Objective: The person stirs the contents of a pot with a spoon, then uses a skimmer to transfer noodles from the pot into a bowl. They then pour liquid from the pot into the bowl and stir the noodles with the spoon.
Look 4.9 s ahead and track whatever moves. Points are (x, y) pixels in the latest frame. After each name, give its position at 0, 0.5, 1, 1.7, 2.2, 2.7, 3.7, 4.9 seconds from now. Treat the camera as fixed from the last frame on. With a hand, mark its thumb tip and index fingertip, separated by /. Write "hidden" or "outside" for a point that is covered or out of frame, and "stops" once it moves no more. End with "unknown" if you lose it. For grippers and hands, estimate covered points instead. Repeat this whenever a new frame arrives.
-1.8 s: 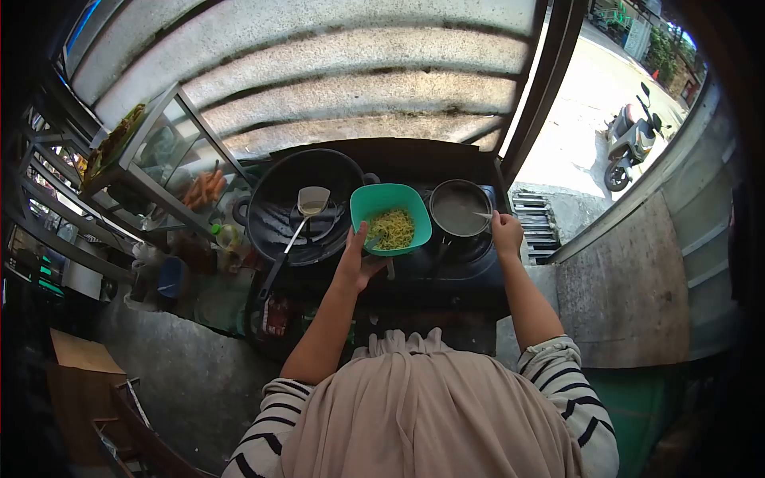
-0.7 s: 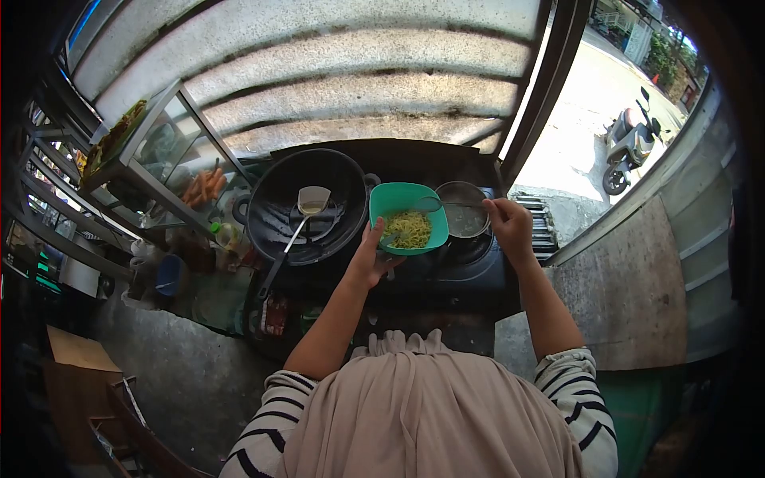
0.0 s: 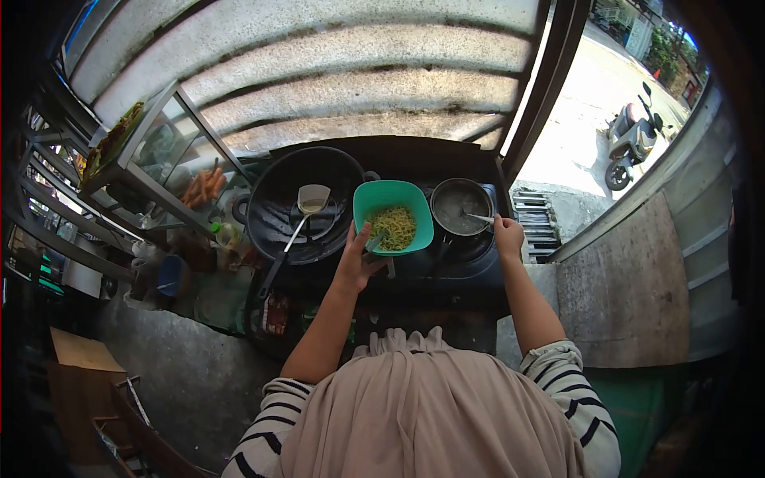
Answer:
long metal spoon: (477, 216) (467, 202) (464, 190) (478, 212) (463, 208) (450, 197) (469, 220) (495, 213)
right hand: (496, 215)/(495, 223) (499, 204)/(496, 212) (503, 196)/(501, 208) (488, 207)/(491, 217) (495, 208)/(492, 219) (491, 195)/(489, 206) (500, 218)/(497, 231) (506, 209)/(513, 219)

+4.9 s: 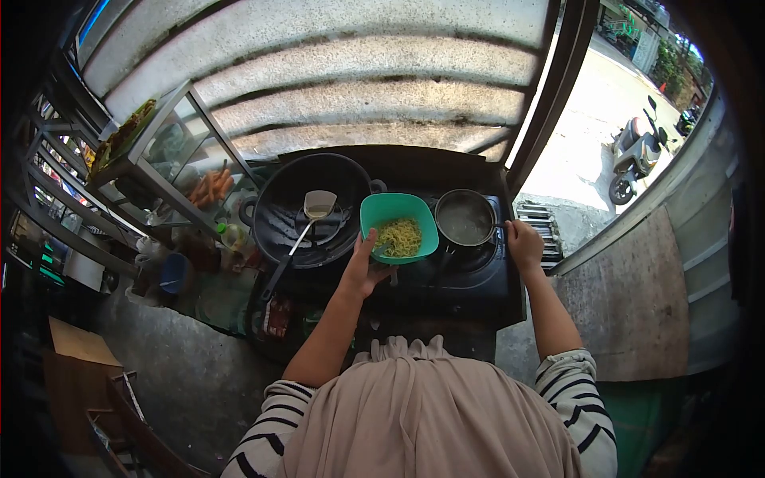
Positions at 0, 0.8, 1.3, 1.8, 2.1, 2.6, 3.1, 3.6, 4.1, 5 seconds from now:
long metal spoon: (498, 225) (490, 211) (500, 216) (485, 227) (474, 222) (488, 212) (487, 225) (468, 221) (499, 223) (472, 214)
right hand: (509, 220)/(516, 231) (518, 216)/(517, 226) (508, 216)/(514, 228) (494, 224)/(497, 233) (492, 220)/(492, 233) (511, 215)/(515, 227) (496, 221)/(498, 231) (496, 220)/(496, 234) (506, 223)/(513, 233) (501, 219)/(499, 235)

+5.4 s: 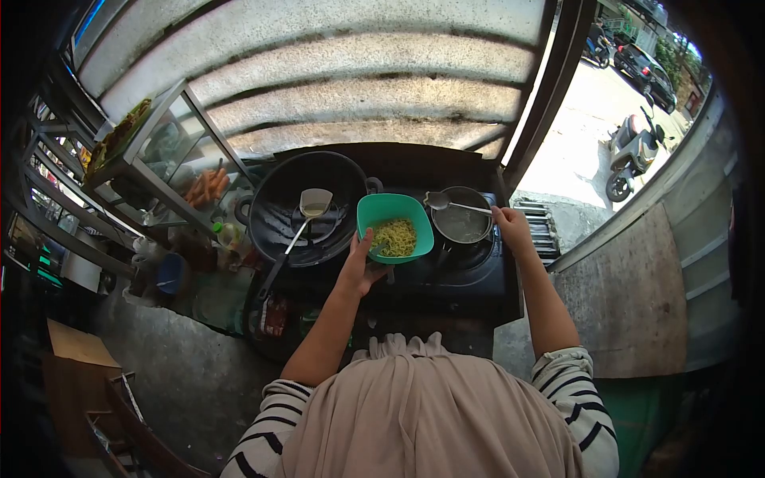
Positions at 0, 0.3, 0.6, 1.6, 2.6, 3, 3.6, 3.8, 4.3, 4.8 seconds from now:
long metal spoon: (457, 204) (464, 197) (496, 216) (472, 215) (477, 224) (466, 220) (488, 229) (479, 234) (470, 227) (450, 207)
right hand: (493, 207)/(495, 223) (501, 202)/(509, 214) (505, 218)/(512, 229) (500, 217)/(500, 233) (492, 218)/(495, 229) (497, 218)/(495, 233) (498, 225)/(505, 238) (492, 227)/(497, 239) (502, 226)/(501, 243) (494, 205)/(499, 223)

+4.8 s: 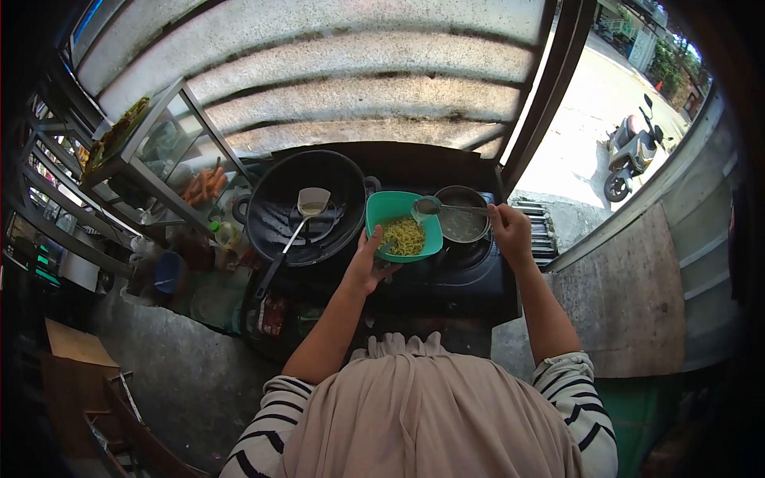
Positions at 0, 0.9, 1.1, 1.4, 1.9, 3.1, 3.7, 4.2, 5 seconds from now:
green plastic bowl of noodles: (404, 226) (393, 227) (391, 228) (391, 228) (390, 227) (398, 231) (389, 230) (388, 229) (355, 252)
long metal spoon: (448, 207) (476, 227) (465, 223) (478, 211) (489, 225) (448, 209) (478, 222) (484, 217) (494, 219)
right hand: (493, 204)/(497, 223) (494, 221)/(495, 233) (493, 221)/(493, 234) (503, 210)/(508, 224) (500, 217)/(506, 228) (492, 200)/(496, 218) (497, 212)/(501, 227) (501, 207)/(503, 219) (505, 218)/(512, 231)

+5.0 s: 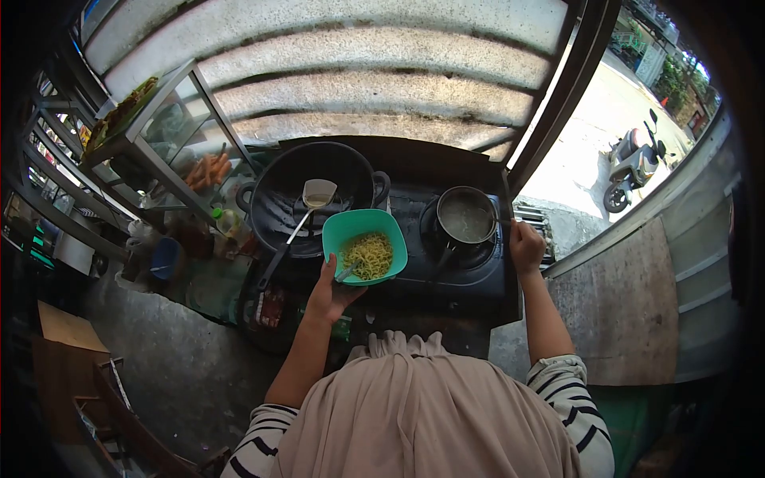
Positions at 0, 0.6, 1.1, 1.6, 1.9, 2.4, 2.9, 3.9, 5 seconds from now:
green plastic bowl of noodles: (365, 246) (350, 247) (408, 239) (387, 249) (300, 260) (198, 293) (213, 286) (194, 280) (221, 273)
long metal spoon: (502, 221) (473, 231) (469, 216) (467, 217) (442, 210) (416, 193) (319, 248) (377, 295) (389, 266)
left hand: (332, 255)/(344, 252) (318, 258)/(330, 252) (385, 236)/(387, 235) (349, 253)/(371, 251) (257, 279)/(286, 269) (182, 313)/(197, 304) (196, 296)/(211, 295) (210, 289)/(218, 287) (208, 278)/(211, 282)
right hand: (513, 221)/(519, 234) (507, 229)/(503, 247) (513, 214)/(509, 235) (520, 227)/(512, 249) (492, 228)/(485, 239) (441, 245)/(435, 248) (329, 301)/(324, 303) (355, 332)/(354, 333) (380, 297)/(378, 295)

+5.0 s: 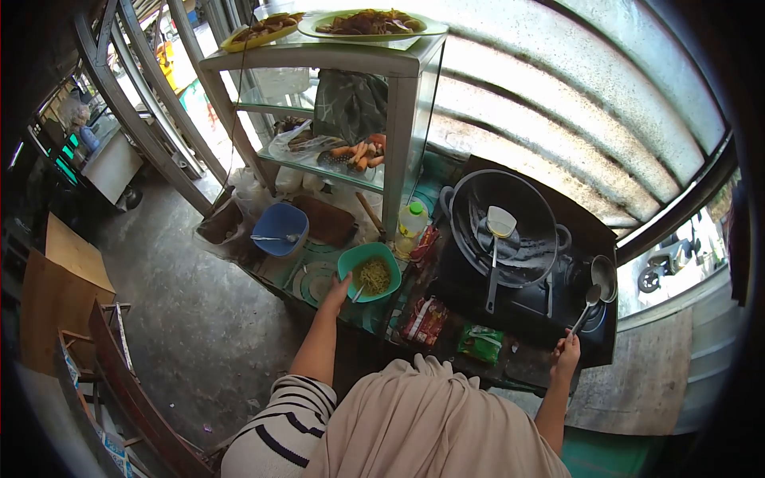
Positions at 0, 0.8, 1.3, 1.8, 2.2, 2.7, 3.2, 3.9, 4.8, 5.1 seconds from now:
long metal spoon: (585, 311) (582, 320) (538, 264) (380, 240) (334, 209) (325, 185) (316, 183) (313, 190) (314, 200) (332, 207)
metal skimmer with wooden handle: (372, 215) (334, 201) (314, 216) (313, 223) (303, 209) (285, 189) (277, 191) (271, 185) (268, 197) (264, 203)
left hand: (345, 272)/(338, 275) (335, 231)/(339, 233) (303, 256)/(311, 257) (295, 270)/(307, 273) (265, 240)/(277, 245) (237, 208)/(250, 213) (232, 206)/(244, 212) (227, 202)/(238, 207) (221, 213)/(233, 221) (205, 215)/(216, 229)
right hand: (572, 333)/(567, 331) (569, 349)/(566, 347) (553, 296)/(545, 303) (411, 253)/(404, 263) (352, 221)/(355, 223) (340, 195)/(338, 187) (332, 193)/(332, 187) (333, 202)/(329, 193) (330, 205)/(328, 196) (347, 223)/(351, 220)

